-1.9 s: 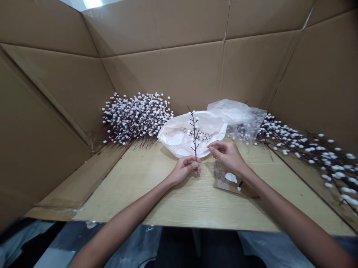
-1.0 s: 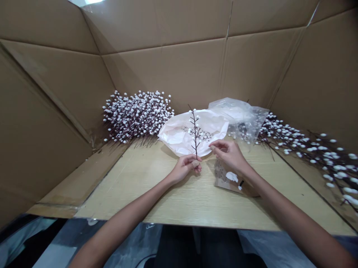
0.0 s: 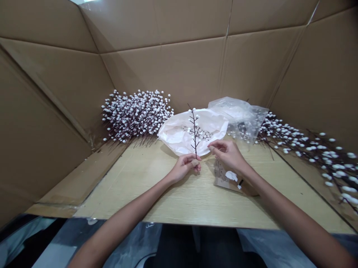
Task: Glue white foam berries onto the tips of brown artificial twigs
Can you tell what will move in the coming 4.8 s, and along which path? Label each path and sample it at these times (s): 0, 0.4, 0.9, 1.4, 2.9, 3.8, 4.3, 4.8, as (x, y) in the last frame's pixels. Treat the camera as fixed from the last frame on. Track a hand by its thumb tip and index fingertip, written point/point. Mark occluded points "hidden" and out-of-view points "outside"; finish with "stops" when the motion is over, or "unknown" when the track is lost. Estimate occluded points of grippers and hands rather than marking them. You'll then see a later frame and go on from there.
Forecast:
right hand: (210, 148)/(208, 149) (209, 148)/(208, 150) (209, 148)/(207, 149) (209, 150)/(207, 150) (209, 152)/(205, 153) (247, 172)/(240, 166) (252, 184)/(247, 176) (243, 182)/(237, 177)

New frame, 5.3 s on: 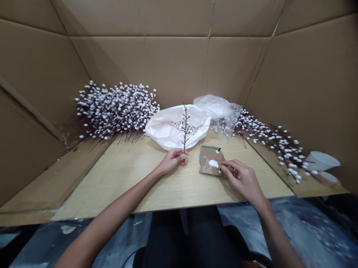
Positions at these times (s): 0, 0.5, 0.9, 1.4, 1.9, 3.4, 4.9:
short black glue applicator stick: (220, 167) (220, 168) (221, 168) (221, 168) (221, 167) (221, 143) (193, 137)
right hand: (223, 168)/(220, 166) (224, 168)/(220, 167) (231, 169)/(226, 166) (228, 169)/(224, 167) (228, 168)/(221, 164) (224, 146)/(224, 143) (199, 138)/(193, 138)

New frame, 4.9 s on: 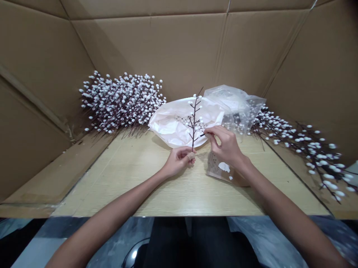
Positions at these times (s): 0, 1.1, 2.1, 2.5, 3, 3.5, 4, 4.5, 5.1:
brown twig with white foam berries: (194, 122) (196, 120) (201, 119) (201, 119) (201, 119) (201, 119) (201, 119) (204, 119) (209, 124)
short black glue applicator stick: (202, 135) (224, 117) (216, 120) (216, 120) (216, 120) (216, 120) (216, 120) (238, 108) (239, 107)
left hand: (197, 154)/(196, 154) (197, 154)/(197, 156) (199, 156)/(198, 159) (199, 155)/(198, 159) (199, 156)/(198, 159) (200, 156)/(198, 160) (200, 156)/(198, 160) (200, 157)/(199, 160) (201, 161)/(199, 162)
right hand: (209, 136)/(202, 136) (227, 121)/(226, 119) (219, 124)/(218, 123) (219, 125)/(217, 123) (219, 124)/(218, 123) (219, 124)/(218, 123) (219, 124)/(218, 123) (239, 112)/(239, 112) (242, 112)/(241, 111)

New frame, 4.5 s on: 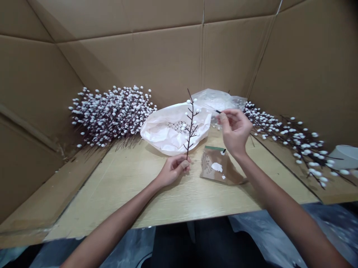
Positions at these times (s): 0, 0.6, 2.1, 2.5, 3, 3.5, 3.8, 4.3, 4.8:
brown twig with white foam berries: (191, 124) (197, 128) (204, 131) (204, 130) (203, 130) (203, 129) (203, 130) (202, 130) (193, 128)
short black glue applicator stick: (219, 112) (218, 111) (237, 101) (235, 101) (233, 102) (232, 103) (234, 102) stops
left hand: (191, 162)/(191, 164) (193, 165)/(193, 166) (192, 169)/(193, 171) (193, 168)/(194, 170) (194, 168)/(194, 170) (195, 168)/(194, 170) (194, 167)/(194, 170) (194, 167)/(194, 170) (190, 162)/(191, 164)
right hand: (221, 115)/(221, 115) (222, 115)/(221, 114) (240, 106)/(240, 104) (238, 106)/(238, 104) (236, 106)/(237, 106) (235, 106)/(235, 106) (237, 105)/(237, 105) stops

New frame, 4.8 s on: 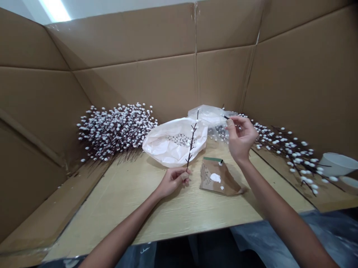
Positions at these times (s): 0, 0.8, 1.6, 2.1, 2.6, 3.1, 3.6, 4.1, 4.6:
brown twig with white foam berries: (192, 141) (188, 141) (189, 140) (183, 138) (175, 134) (174, 99) (215, 29) (215, 38) (217, 41)
short black glue applicator stick: (227, 118) (223, 183) (222, 186) (220, 183) stops
left hand: (190, 173)/(191, 175) (188, 172)/(188, 172) (188, 172)/(189, 172) (186, 171)/(188, 171) (182, 172)/(184, 176) (177, 164)/(181, 164) (175, 165)/(178, 162) (175, 146)/(173, 148) unknown
right hand: (229, 120)/(229, 119) (229, 182)/(221, 186) (227, 185)/(221, 190) (225, 180)/(218, 177) (174, 161)/(178, 166) (175, 131)/(178, 135) (213, 85)/(213, 89) (213, 86)/(212, 93) (214, 84)/(214, 91)

